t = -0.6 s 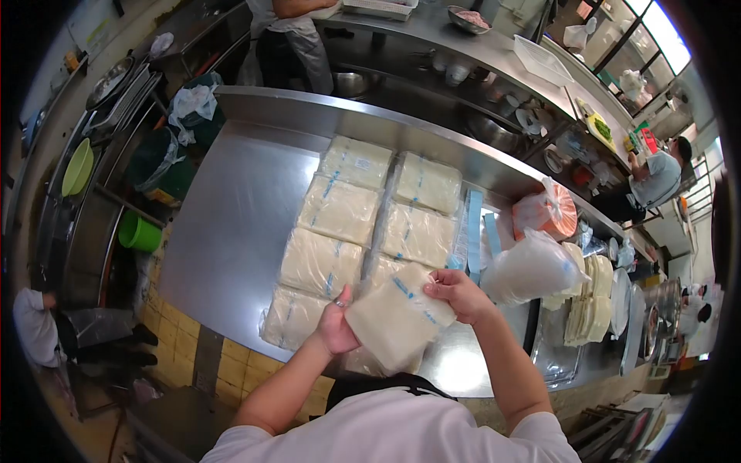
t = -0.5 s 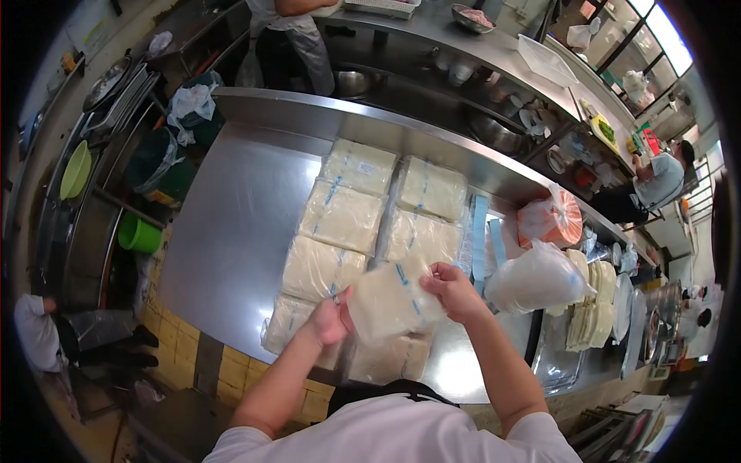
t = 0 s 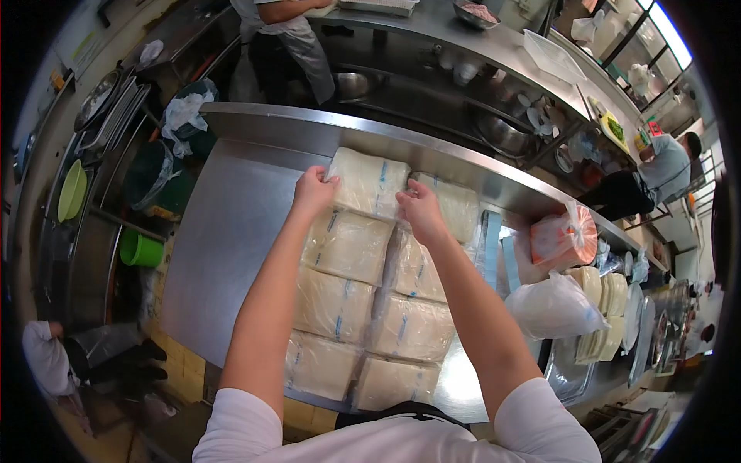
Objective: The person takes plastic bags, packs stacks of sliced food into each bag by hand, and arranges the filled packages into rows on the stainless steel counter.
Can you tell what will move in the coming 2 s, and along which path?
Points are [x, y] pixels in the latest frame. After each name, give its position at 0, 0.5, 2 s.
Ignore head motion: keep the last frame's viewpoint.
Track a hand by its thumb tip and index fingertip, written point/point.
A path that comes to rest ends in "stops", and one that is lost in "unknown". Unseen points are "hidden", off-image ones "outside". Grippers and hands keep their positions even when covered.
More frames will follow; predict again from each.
long blue label strip: [490, 251] [490, 251] [473, 314]
left hand: [338, 181]/[328, 172] [379, 198]/[373, 168] [441, 386]/[438, 373]
right hand: [398, 195]/[409, 182] [441, 263]/[446, 247] [475, 390]/[471, 384]

